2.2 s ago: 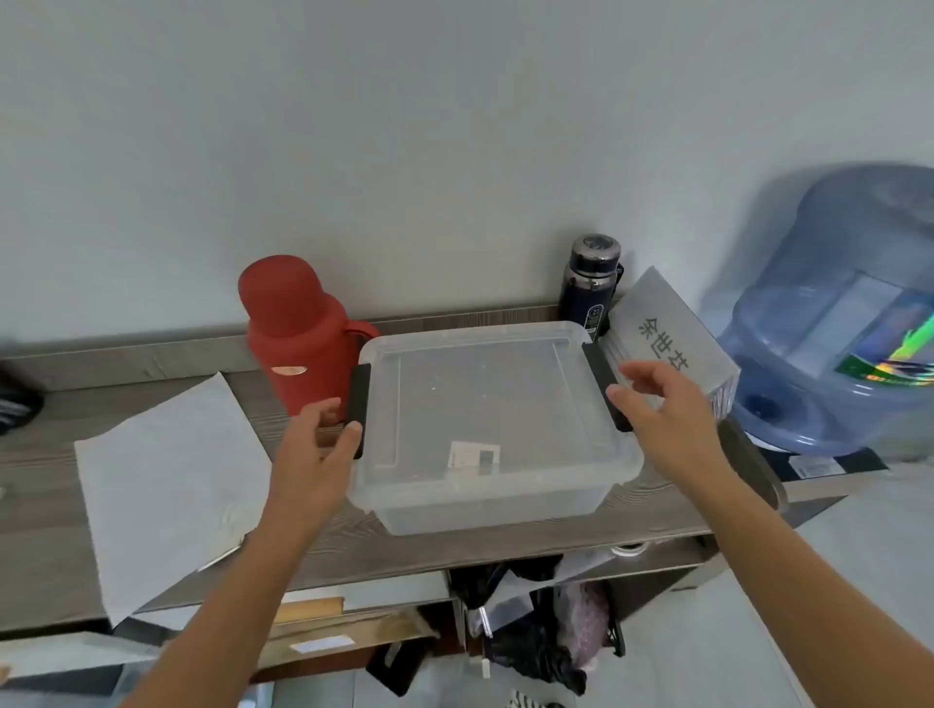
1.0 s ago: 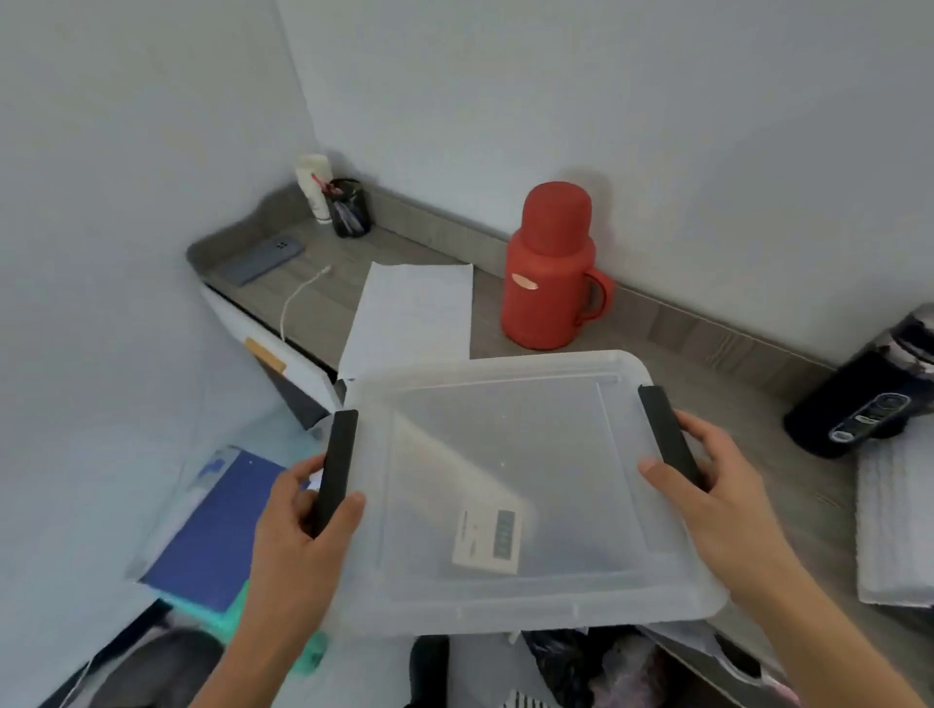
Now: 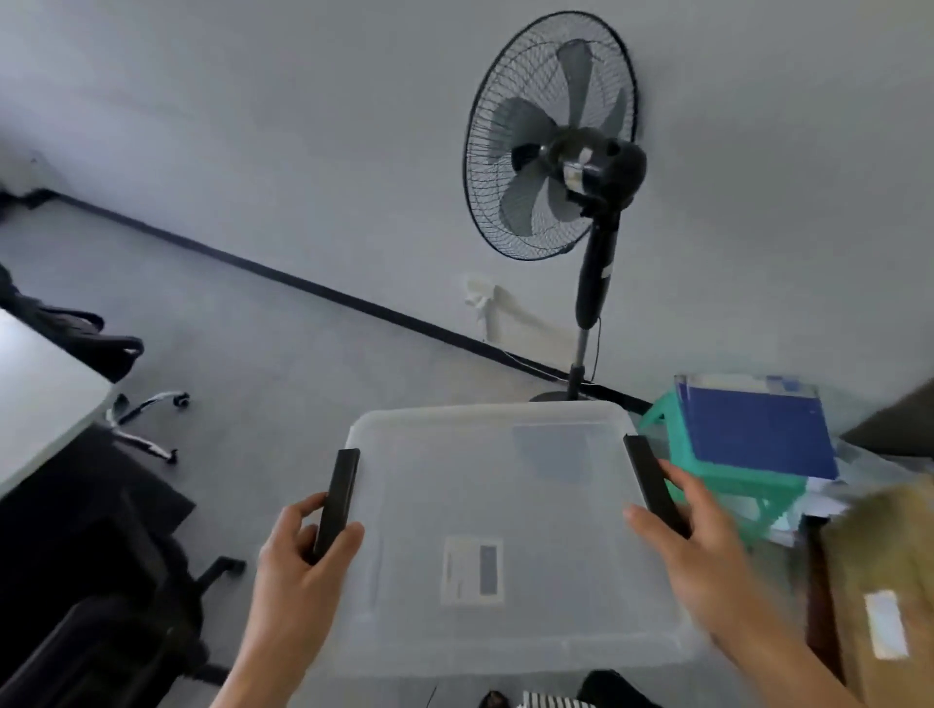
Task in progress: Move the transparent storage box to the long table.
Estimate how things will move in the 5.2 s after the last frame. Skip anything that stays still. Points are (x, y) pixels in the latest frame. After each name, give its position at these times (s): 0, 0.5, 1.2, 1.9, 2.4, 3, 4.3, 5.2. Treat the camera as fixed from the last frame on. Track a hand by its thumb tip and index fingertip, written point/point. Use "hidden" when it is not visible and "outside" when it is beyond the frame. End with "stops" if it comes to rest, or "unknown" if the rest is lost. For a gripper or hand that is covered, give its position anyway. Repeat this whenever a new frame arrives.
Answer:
transparent storage box with black latches: (499, 546) (348, 375) (202, 250) (151, 161) (72, 145) (23, 122) outside outside
transparent box lid: (499, 531) (339, 358) (189, 234) (139, 147) (60, 131) (11, 110) outside outside
small white digital timer: (473, 571) (334, 394) (193, 262) (144, 160) (67, 144) (18, 122) outside outside
left hand: (363, 529)/(350, 499) (242, 384)/(221, 372) (115, 257)/(100, 253) (85, 163)/(71, 162) (4, 140)/outside outside outside outside
right hand: (621, 511)/(638, 465) (412, 316)/(415, 289) (238, 200)/(239, 187) (171, 119)/(173, 113) (93, 111)/(96, 106) (42, 94)/(45, 91) outside outside

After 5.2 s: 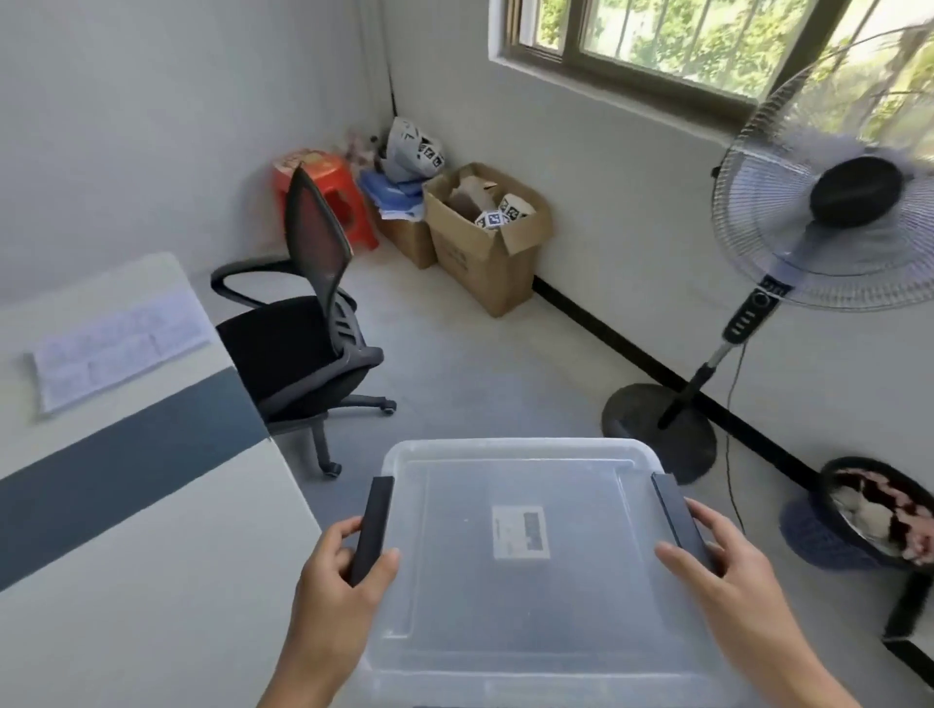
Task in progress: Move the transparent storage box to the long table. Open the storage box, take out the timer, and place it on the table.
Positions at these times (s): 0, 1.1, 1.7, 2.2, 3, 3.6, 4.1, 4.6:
transparent storage box with black latches: (533, 572) (226, 497) (186, 563) stops
transparent box lid: (533, 563) (215, 496) (187, 569) (183, 567) (54, 589) outside outside outside
small white digital timer: (520, 533) (191, 507) (135, 599) (135, 601) (137, 607) (137, 607) (137, 607) (145, 619)
left hand: (398, 554)/(380, 528) (141, 621)/(146, 640) (166, 671)/(162, 691) (170, 692)/(173, 704) outside (154, 705)/outside (157, 705)/outside (155, 704)/outside
right hand: (654, 553)/(668, 499) (217, 391)/(207, 391) (134, 473)/(123, 479) (134, 461)/(128, 477) (64, 457)/(59, 464) outside outside (169, 629)/(122, 616)

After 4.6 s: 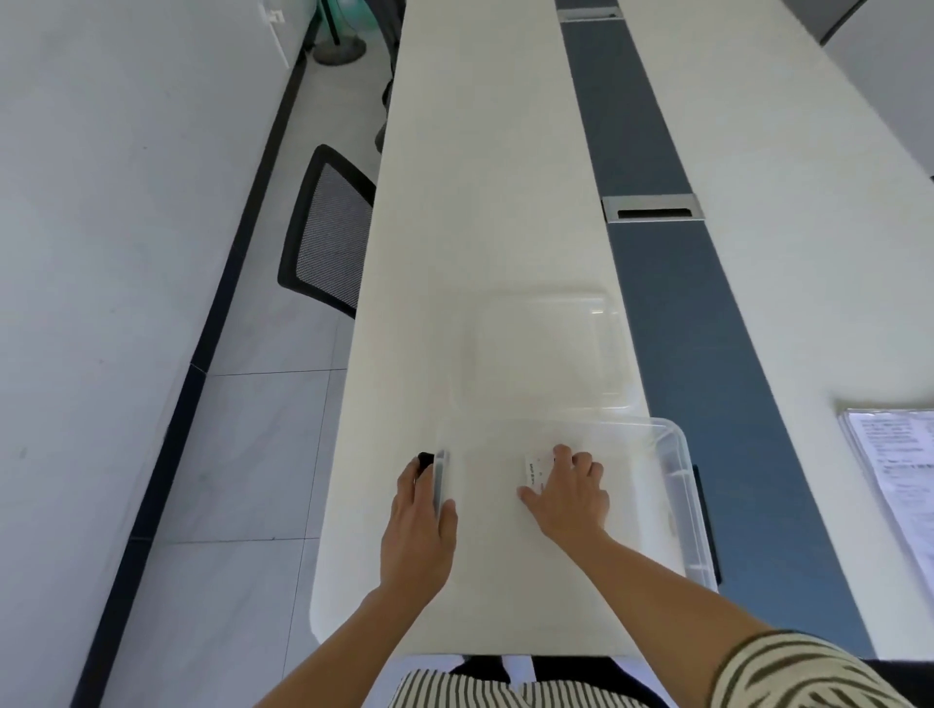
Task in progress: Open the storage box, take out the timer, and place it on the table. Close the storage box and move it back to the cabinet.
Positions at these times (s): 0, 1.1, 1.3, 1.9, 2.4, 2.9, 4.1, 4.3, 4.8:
transparent box lid: (540, 350) (540, 350) (540, 350) (540, 350) (540, 350) (540, 350) (543, 354) (557, 361) (549, 347)
small white digital timer: (543, 473) (570, 557) (568, 574) (604, 577) (722, 560) (787, 384) (750, 375) stops
left hand: (447, 495)/(431, 451) (563, 564)/(556, 511) (541, 602)/(546, 538) (559, 581)/(563, 569) (701, 515)/(723, 519) (584, 440)/(566, 409) (454, 508)/(422, 483) (450, 503)/(423, 480) (447, 500)/(429, 463)
right hand: (522, 489)/(558, 455) (597, 613)/(556, 544) (596, 636)/(561, 540) (596, 661)/(638, 524) (794, 619)/(761, 480) (790, 397)/(823, 371) (632, 369)/(643, 380) (656, 371)/(665, 382) (653, 342)/(649, 352)

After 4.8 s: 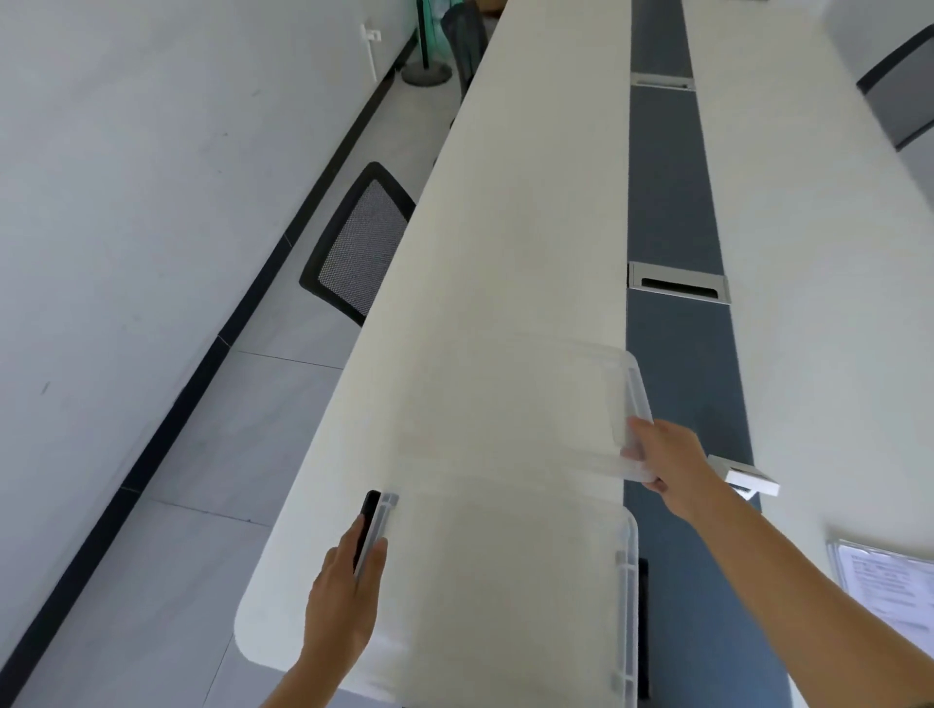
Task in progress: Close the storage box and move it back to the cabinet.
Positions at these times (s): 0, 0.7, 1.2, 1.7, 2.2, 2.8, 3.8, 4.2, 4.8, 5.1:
transparent storage box with black latches: (499, 599) (499, 599) (499, 599) (499, 599) (476, 597) (460, 599) outside outside outside outside
transparent box lid: (525, 404) (480, 597) (488, 607) (480, 594) (469, 598) (448, 607) outside outside outside outside
left hand: (381, 537)/(376, 495) (365, 552)/(364, 528) (378, 549)/(373, 533) (378, 541)/(372, 545) (362, 539)/(361, 532) (338, 551)/(327, 504) outside outside outside outside
right hand: (631, 423)/(625, 433) (612, 638)/outside (613, 641)/(646, 637) (600, 620)/(623, 636) (583, 616)/(617, 639) (570, 626)/(618, 588) outside outside outside (10, 307)/(45, 272)

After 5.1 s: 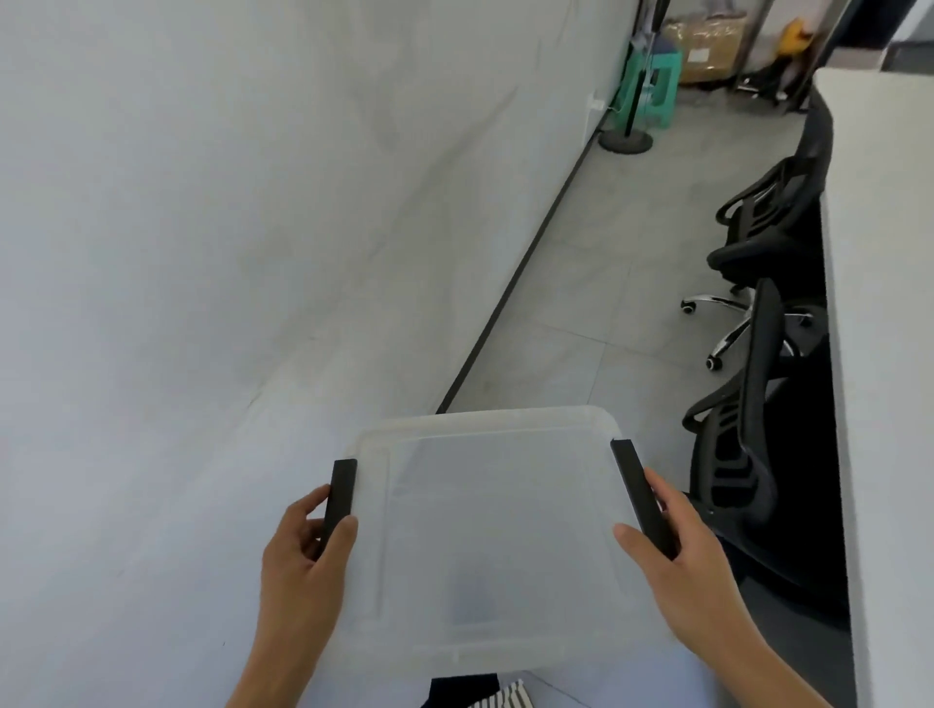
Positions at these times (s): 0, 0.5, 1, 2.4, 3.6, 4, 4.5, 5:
transparent storage box with black latches: (489, 543) (558, 213) (610, 79) outside outside outside outside outside
transparent box lid: (489, 534) (556, 276) (599, 142) (711, 9) outside outside outside outside
left hand: (352, 519)/(340, 483) (477, 250)/(476, 235) (537, 130)/(534, 120) (674, 5)/(671, 3) outside outside outside outside
right hand: (615, 526)/(632, 469) (642, 303)/(673, 278) (667, 156)/(679, 151) (753, 13)/(764, 14) outside outside outside outside

